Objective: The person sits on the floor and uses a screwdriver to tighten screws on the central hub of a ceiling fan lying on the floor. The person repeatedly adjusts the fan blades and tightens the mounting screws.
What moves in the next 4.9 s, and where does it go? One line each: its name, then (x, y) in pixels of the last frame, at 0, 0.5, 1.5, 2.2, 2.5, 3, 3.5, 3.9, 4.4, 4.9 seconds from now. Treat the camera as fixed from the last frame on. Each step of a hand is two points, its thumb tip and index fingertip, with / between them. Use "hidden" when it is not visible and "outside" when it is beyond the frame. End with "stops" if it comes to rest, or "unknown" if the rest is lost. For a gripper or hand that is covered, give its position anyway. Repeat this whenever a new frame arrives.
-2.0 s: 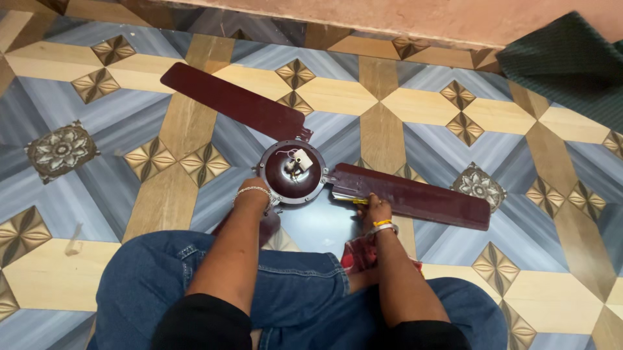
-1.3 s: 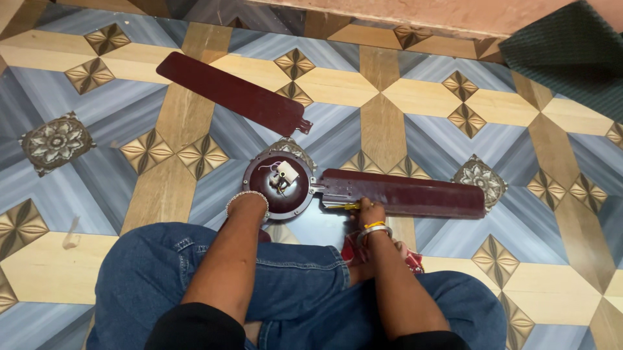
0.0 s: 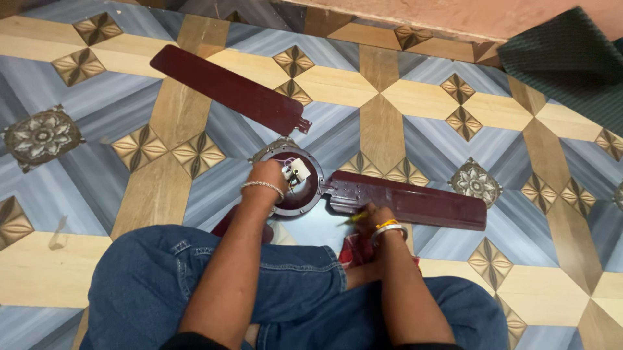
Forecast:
yellow-handled screwdriver: (354, 219) (358, 190) (357, 180) (345, 173) (340, 172) stops
left hand: (281, 183)/(277, 178) (328, 182)/(330, 182) (325, 182)/(326, 185) (324, 178)/(327, 165) (324, 178)/(327, 169) (324, 180)/(325, 162) (325, 178)/(326, 164) (328, 177)/(333, 171) stops
right hand: (358, 223)/(368, 210) (371, 174)/(377, 183) (364, 168)/(372, 175) (346, 170)/(353, 164) (338, 172)/(346, 160) (333, 171)/(342, 162) (327, 176)/(336, 166) (334, 176)/(337, 162) stops

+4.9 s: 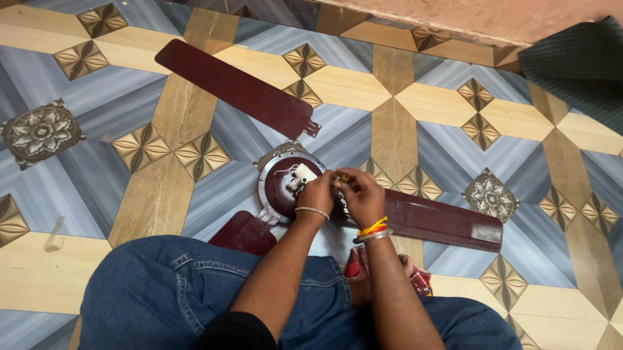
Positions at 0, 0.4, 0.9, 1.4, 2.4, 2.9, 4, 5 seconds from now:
left hand: (332, 185)/(334, 177) (331, 184)/(333, 178) (332, 184)/(334, 182) (331, 185)/(334, 183) (332, 183)/(336, 179) (331, 184)/(336, 184) (309, 181)/(299, 178) (304, 183)/(302, 180)

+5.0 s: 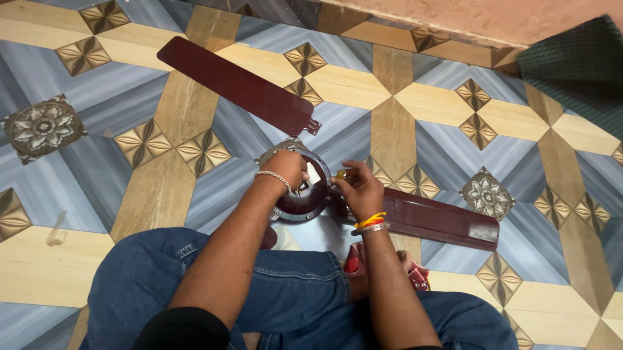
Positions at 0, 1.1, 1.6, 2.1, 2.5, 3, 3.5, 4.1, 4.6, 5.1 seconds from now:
maroon ceiling fan motor with attached blades: (297, 185) (296, 188) (297, 189) (311, 194) (309, 193) (309, 192) (307, 180) (308, 169) (305, 174) (303, 173)
yellow-handled screwdriver: (340, 176) (349, 176) (335, 195) (344, 201) (342, 201) (344, 199) (342, 191) (337, 190) stops
left hand: (305, 178)/(304, 175) (248, 151)/(250, 142) (266, 164)/(266, 164) (266, 178)/(272, 157) (271, 170)/(280, 143) (270, 161)/(276, 153) (257, 152)/(257, 153) (284, 217)/(282, 218) (283, 232)/(282, 229) (275, 193)/(270, 203)
right hand: (334, 180)/(345, 166) (353, 166)/(357, 171) (334, 194)/(340, 184) (336, 202)/(338, 209) (334, 200)/(337, 204) (336, 200)/(339, 202) (332, 189)/(337, 185) (326, 188)/(330, 179) (324, 203)/(332, 186) (321, 201)/(328, 183)

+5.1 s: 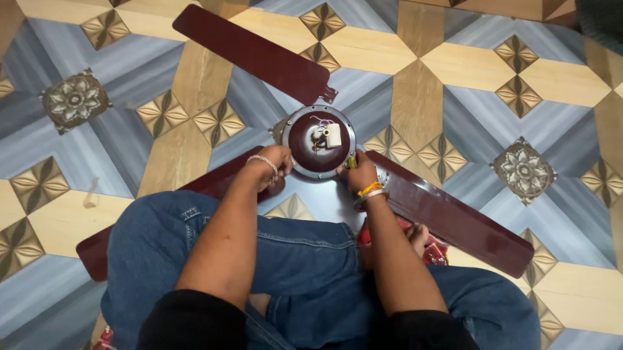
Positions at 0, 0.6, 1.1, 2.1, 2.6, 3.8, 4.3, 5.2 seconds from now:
maroon ceiling fan motor with attached blades: (319, 141) (319, 143) (319, 143) (319, 146) (322, 154) (327, 163) (321, 160) (299, 166)
maroon fan blade: (253, 54) (253, 54) (253, 54) (253, 54) (253, 54) (259, 50) (222, 66) (225, 59)
yellow-handled screwdriver: (351, 162) (351, 163) (351, 164) (352, 166) (358, 171) (363, 175) (360, 172) (337, 175)
left hand: (290, 160)/(287, 170) (297, 219)/(291, 215) (307, 198)/(305, 198) (310, 210)/(312, 205) (305, 140)/(307, 144) (332, 105)/(341, 92) (276, 127)/(273, 127) (281, 120)/(282, 120)
right hand: (338, 170)/(347, 152) (339, 171)/(349, 152) (336, 170)/(347, 151) (340, 176)/(349, 160) (344, 181)/(353, 158) (351, 185)/(359, 160) (348, 183)/(359, 156) (329, 187)/(333, 160)

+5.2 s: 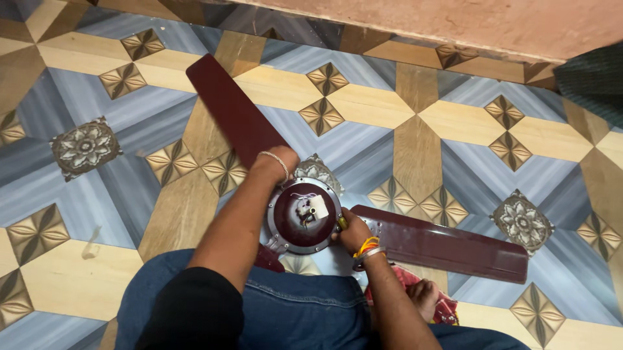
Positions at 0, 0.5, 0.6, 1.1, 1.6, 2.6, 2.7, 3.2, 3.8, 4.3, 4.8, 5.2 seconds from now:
maroon fan blade: (237, 115) (243, 120) (242, 119) (273, 110) (268, 108) (270, 109) (271, 108) (279, 109) stops
left hand: (289, 171)/(289, 170) (259, 157)/(231, 171) (272, 162)/(264, 173) (283, 161)/(273, 154) (284, 159)/(277, 153) (286, 161)/(277, 155) (286, 161)/(272, 158) (289, 161)/(284, 154) (289, 159)/(282, 153) (290, 160)/(285, 155) (282, 153)/(278, 160) (280, 143)/(278, 139)

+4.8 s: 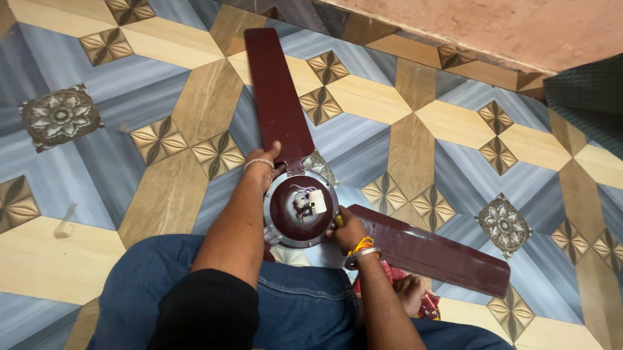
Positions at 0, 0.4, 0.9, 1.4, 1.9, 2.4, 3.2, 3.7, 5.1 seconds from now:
yellow-handled screwdriver: (339, 221) (338, 219) (346, 213) (348, 208) (347, 209) (352, 201) (341, 179) (329, 166) (322, 165)
left hand: (278, 143)/(273, 149) (280, 132)/(277, 128) (290, 151)/(284, 156) (290, 166)/(291, 163) (292, 169)/(297, 168) (285, 176)/(293, 170) (292, 170)/(296, 167) (289, 173)/(296, 165) (293, 170)/(296, 167)
right hand: (326, 232)/(332, 207) (330, 232)/(334, 214) (338, 219)/(344, 207) (338, 214)/(341, 205) (339, 214)/(341, 205) (342, 202)/(346, 195) (337, 186)/(339, 165) (326, 166)/(341, 145) (322, 164)/(336, 149)

